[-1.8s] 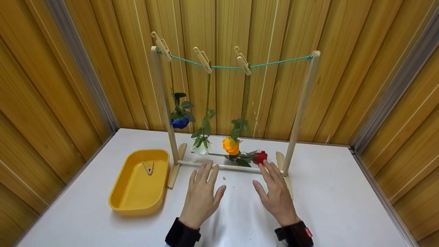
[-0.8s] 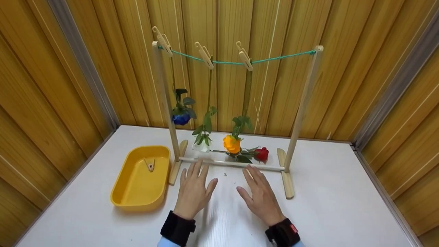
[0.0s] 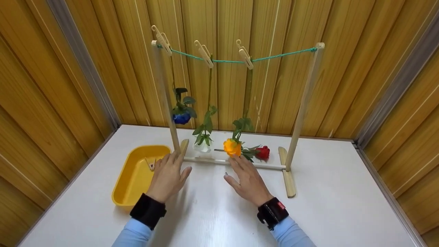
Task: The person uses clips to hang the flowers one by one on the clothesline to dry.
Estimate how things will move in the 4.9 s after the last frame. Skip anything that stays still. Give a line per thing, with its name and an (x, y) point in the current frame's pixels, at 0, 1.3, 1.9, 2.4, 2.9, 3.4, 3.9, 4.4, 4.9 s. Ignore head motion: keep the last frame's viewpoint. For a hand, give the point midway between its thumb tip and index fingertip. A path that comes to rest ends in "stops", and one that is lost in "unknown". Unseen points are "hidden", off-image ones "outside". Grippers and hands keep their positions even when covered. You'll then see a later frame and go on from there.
small beige clothespin: (150, 165) hidden hidden hidden hidden (194, 147) (224, 162) (233, 169) (237, 173)
left hand: (191, 162) (165, 161) (163, 170) (161, 171) (171, 163) (202, 159) (231, 173) (241, 179) (238, 173)
right hand: (231, 169) (222, 160) (218, 164) (214, 167) (218, 165) (230, 166) (239, 173) (238, 179) (241, 179)

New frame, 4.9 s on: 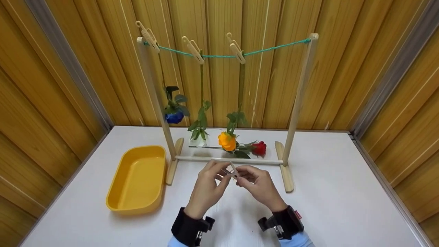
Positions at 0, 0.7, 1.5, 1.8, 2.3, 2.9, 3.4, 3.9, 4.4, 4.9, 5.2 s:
red rose with green stem: (245, 148) (245, 148) (245, 148) (245, 148) (245, 148) (241, 148) (242, 149) (242, 148) (244, 158) (247, 162) (248, 166)
right hand: (238, 176) (238, 177) (241, 176) (249, 169) (251, 153) (252, 152) (255, 155) (255, 154) (256, 163) (260, 170) (262, 174)

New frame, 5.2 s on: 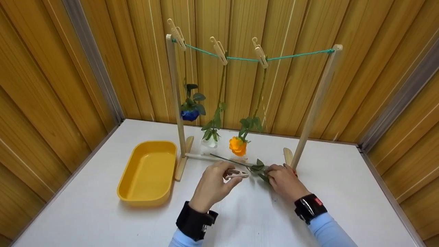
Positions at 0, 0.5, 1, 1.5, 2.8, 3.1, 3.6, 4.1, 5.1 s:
red rose with green stem: (257, 169) (257, 180) (256, 184) (258, 185) (268, 186) (270, 186) (275, 184) (278, 181) (283, 150)
small beige clothespin: (238, 174) (237, 174) (236, 174) (234, 173) (234, 173) (234, 172) (233, 171) (232, 169) (266, 130)
left hand: (244, 178) (242, 177) (242, 177) (240, 177) (239, 176) (239, 175) (238, 175) (237, 172) (271, 133)
right hand: (271, 178) (270, 187) (267, 190) (256, 186) (247, 195) (245, 188) (252, 179) (260, 173) (283, 139)

